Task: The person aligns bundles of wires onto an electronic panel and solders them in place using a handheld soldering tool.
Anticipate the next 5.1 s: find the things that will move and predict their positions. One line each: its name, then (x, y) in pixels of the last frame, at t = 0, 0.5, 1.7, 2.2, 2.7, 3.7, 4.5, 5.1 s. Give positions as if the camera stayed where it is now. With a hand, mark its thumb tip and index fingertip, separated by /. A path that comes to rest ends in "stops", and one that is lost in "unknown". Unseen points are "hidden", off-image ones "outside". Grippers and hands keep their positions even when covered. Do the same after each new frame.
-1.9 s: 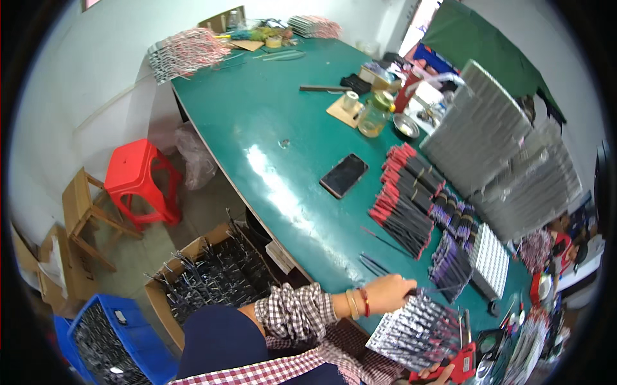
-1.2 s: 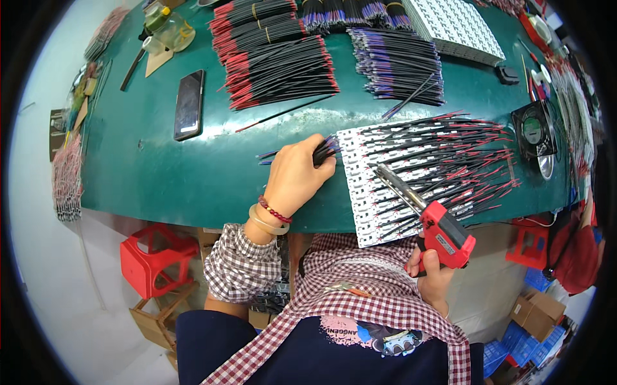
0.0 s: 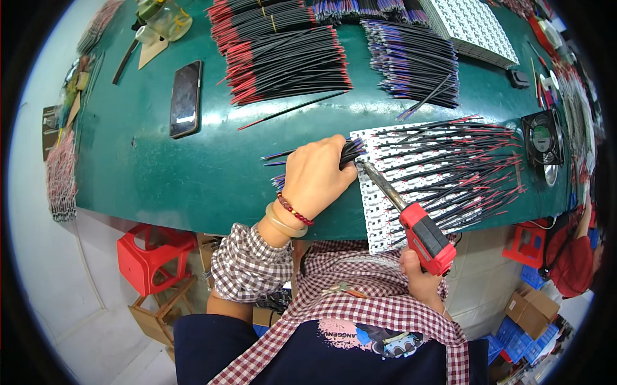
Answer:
red soldering gun: (420, 230) (428, 233) (433, 233) (445, 242) (431, 241) (433, 246) (425, 242) (435, 247)
handful of black wires with purple tips: (323, 160) (322, 161) (324, 165) (319, 155) (321, 179) stops
left hand: (347, 162)/(335, 156) (347, 163)/(336, 157) (347, 167)/(337, 159) (328, 152)/(321, 142) (344, 180)/(337, 170) stops
right hand: (401, 255)/(405, 252) (412, 253)/(407, 258) (414, 255)/(410, 261) (426, 263)/(424, 250) (411, 265)/(408, 265) (413, 269)/(409, 267) (405, 267)/(404, 259) (418, 271)/(418, 249)

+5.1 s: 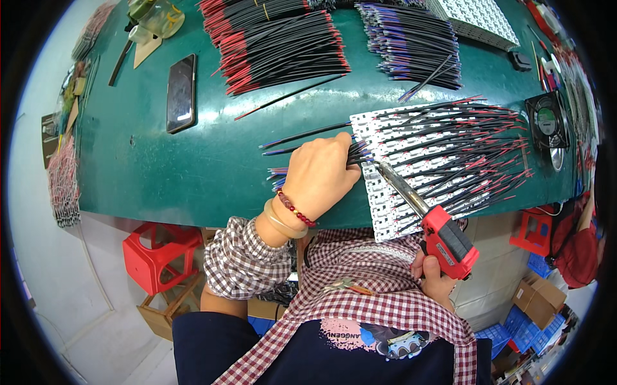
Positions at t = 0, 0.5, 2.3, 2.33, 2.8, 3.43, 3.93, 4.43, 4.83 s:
red soldering gun: (443, 234) (434, 232) (439, 242) (439, 242) (436, 242) (437, 245) (435, 247) (443, 249) (434, 247)
handful of black wires with purple tips: (323, 162) (321, 161) (323, 177) (323, 177) (321, 171) (322, 171) (324, 173) stops
left hand: (347, 163)/(339, 156) (347, 164)/(338, 156) (349, 176)/(341, 168) (350, 176)/(342, 168) (351, 175)/(348, 166) (351, 175)/(351, 162) unknown
right hand: (426, 259)/(425, 237) (417, 255)/(412, 257) (419, 266)/(416, 260) (418, 266)/(416, 258) (413, 267)/(411, 262) (419, 269)/(416, 259) (416, 269)/(414, 269) (426, 272)/(423, 256) (412, 269)/(409, 265)

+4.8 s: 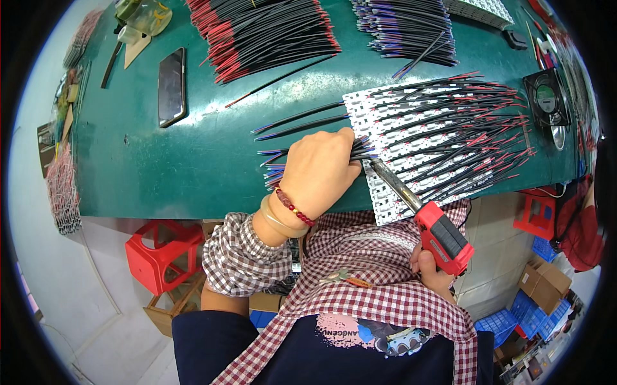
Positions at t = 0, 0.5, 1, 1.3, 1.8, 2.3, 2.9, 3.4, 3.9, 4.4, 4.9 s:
red soldering gun: (438, 230) (453, 233) (455, 239) (444, 238) (439, 236) (446, 238) (442, 238) (451, 242) (454, 246) (444, 246) (440, 246)
handful of black wires with purple tips: (320, 160) (323, 161) (318, 151) (318, 176) (318, 175) (319, 174) (320, 175) (319, 176) (321, 175) (323, 184) (325, 181)
left hand: (347, 159)/(340, 151) (347, 159)/(341, 144) (329, 141)/(324, 133) (349, 173)/(342, 163) unknown
right hand: (416, 254)/(413, 250) (436, 256)/(434, 233) (436, 265)/(434, 241) (425, 264)/(421, 253) (418, 262)/(416, 259) (426, 263)/(422, 261) (424, 262)/(421, 259) (439, 266)/(430, 251) (442, 269)/(432, 254) (427, 271)/(421, 267) (420, 270)/(418, 265)

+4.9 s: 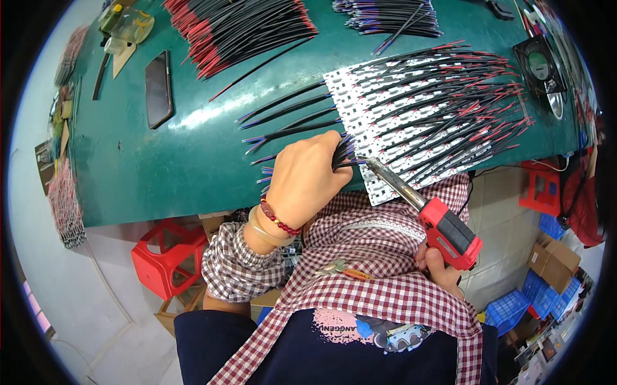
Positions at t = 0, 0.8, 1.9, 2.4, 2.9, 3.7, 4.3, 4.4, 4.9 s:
red soldering gun: (443, 225) (448, 226) (453, 228) (458, 230) (452, 233) (445, 230) (453, 231) (451, 230) (448, 231)
handful of black wires with purple tips: (312, 166) (310, 163) (311, 166) (308, 158) (320, 182) stops
left hand: (341, 163)/(330, 155) (342, 163)/(331, 155) (345, 167)/(331, 156) (325, 154)/(319, 150) (352, 174)/(340, 168) (350, 173)/(337, 169) (349, 173)/(338, 170) (350, 172)/(338, 169) (352, 173)/(341, 165)
right hand: (423, 253)/(420, 247) (427, 254)/(423, 251) (432, 254)/(427, 244) (440, 257)/(440, 232) (440, 259)/(437, 237) (425, 258)/(425, 249) (434, 259)/(433, 240) (435, 258)/(434, 239) (430, 259)/(430, 248)

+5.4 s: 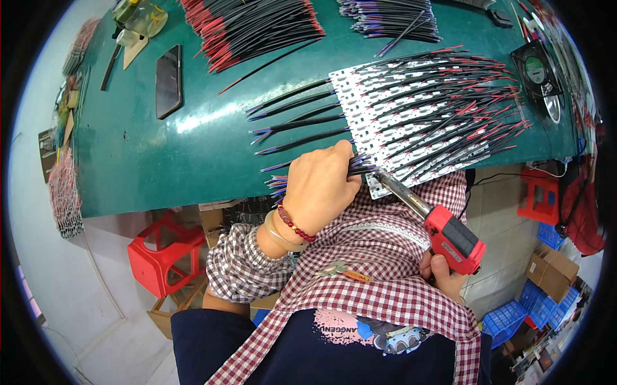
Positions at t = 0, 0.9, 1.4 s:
red soldering gun: (446, 232) (466, 234) (467, 237)
right hand: (429, 261)/(428, 249) (451, 259)/(446, 243) (455, 264)/(450, 237)

